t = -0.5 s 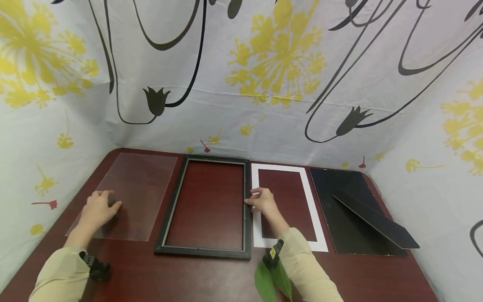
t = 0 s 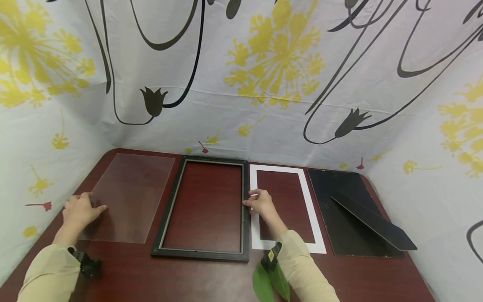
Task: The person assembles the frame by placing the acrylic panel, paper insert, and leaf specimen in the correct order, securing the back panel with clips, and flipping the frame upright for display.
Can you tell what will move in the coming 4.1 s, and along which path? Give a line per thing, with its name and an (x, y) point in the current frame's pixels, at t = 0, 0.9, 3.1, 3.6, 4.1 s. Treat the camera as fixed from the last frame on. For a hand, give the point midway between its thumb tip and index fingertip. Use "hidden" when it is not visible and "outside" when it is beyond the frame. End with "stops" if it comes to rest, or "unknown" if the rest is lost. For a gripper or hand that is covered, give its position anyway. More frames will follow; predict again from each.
clear acrylic panel: (121, 195) hidden hidden hidden (144, 194)

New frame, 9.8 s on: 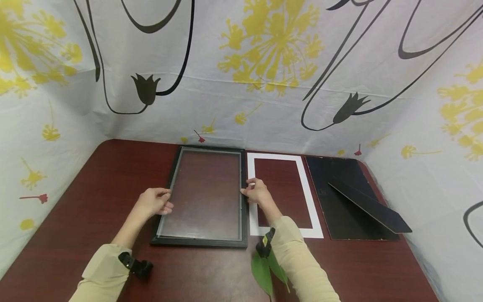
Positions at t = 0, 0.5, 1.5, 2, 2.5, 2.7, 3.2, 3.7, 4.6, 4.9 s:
right hand: (248, 186) (248, 186) (248, 186) (248, 188) (266, 190) (278, 191) (308, 192) (313, 198) (317, 189) (318, 185)

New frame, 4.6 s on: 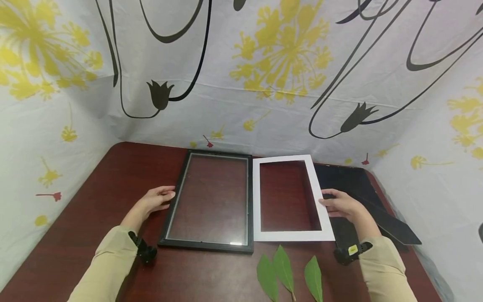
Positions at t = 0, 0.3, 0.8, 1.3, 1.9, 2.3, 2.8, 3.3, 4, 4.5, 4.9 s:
white paper mat insert: (289, 196) (290, 194) (292, 190) (274, 193) (248, 193) (248, 195) (240, 197) (222, 195) (212, 196) stops
right hand: (324, 197) (325, 193) (330, 189) (311, 192) (284, 196) (284, 198) (277, 202) (258, 199) (252, 196) stops

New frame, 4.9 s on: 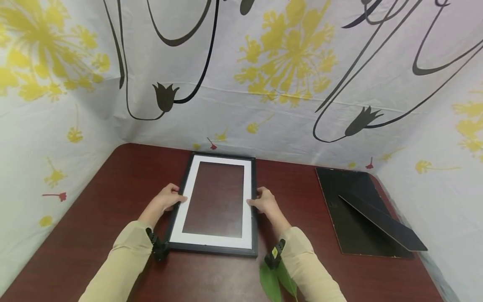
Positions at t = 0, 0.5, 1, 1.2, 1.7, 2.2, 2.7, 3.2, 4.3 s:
green leaf: (270, 282) (270, 282) (270, 282) (270, 282) (270, 279) (271, 261) (271, 235) (252, 211) (219, 180)
right hand: (256, 195) (260, 204) (268, 237) (269, 252) (271, 259) (273, 243) (274, 220) (257, 197) (220, 168)

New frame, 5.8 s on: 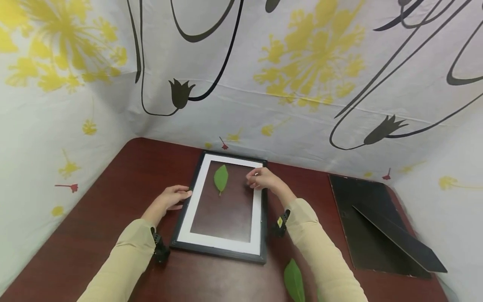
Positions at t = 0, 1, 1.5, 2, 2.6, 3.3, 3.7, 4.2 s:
green leaf: (294, 281) (294, 281) (294, 281) (294, 281) (294, 281) (298, 280) (294, 267) (283, 237)
right hand: (251, 178) (270, 189) (277, 197) (283, 215) (291, 248) (297, 263) (294, 250) (284, 221)

